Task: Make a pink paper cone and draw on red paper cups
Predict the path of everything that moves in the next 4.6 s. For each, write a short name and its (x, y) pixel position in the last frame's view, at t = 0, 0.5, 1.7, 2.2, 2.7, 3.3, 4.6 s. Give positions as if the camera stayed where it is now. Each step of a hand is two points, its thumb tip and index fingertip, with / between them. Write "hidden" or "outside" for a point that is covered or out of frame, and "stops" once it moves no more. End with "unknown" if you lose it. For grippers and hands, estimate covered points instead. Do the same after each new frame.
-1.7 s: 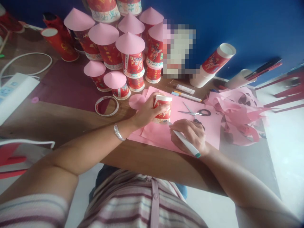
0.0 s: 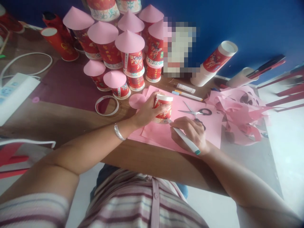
white marker with green end: (185, 138) (184, 139) (179, 148) (189, 141) (187, 140) (187, 139) (193, 130)
left hand: (171, 104)/(165, 98) (171, 105)/(165, 98) (167, 101)/(166, 95) (163, 102)/(164, 94) (164, 103)/(165, 95) stops
right hand: (174, 126)/(171, 127) (174, 127)/(171, 128) (168, 138)/(164, 141) (175, 128)/(173, 130) (175, 127)/(172, 129) (175, 128)/(171, 128) (175, 128)/(175, 132)

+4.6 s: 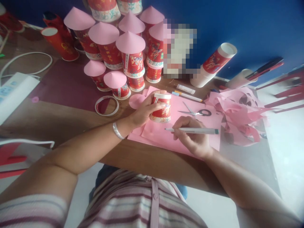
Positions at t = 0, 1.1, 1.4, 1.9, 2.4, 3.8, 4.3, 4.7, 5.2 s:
white marker with green end: (192, 130) (183, 143) (184, 143) (183, 142) stops
left hand: (166, 104)/(165, 94) (171, 107)/(164, 97) (172, 107)/(165, 97) (172, 107)/(165, 98) (172, 107)/(165, 98) stops
right hand: (175, 129)/(175, 132) (171, 131)/(169, 133) (172, 130)/(170, 133) (171, 130)/(169, 132) (170, 131)/(168, 131) (172, 130)/(168, 131) (171, 131)/(169, 132) (170, 131)/(168, 132) (171, 129)/(168, 130)

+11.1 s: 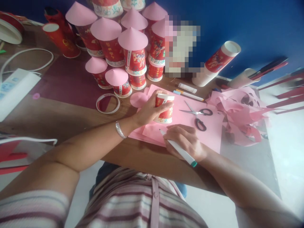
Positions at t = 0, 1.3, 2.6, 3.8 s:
white marker with green end: (179, 149) (185, 141) stops
right hand: (168, 138)/(164, 139) (173, 128)/(171, 130) (171, 128)/(169, 128) (174, 126)/(171, 128)

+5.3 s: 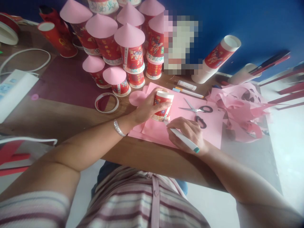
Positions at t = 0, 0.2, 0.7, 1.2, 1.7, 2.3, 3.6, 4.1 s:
left hand: (172, 104)/(168, 94) (171, 104)/(167, 94) (171, 104)/(167, 95) (172, 103)/(167, 95) (172, 105)/(167, 95) (172, 104)/(168, 95) (165, 102)/(167, 92) (169, 101)/(165, 88)

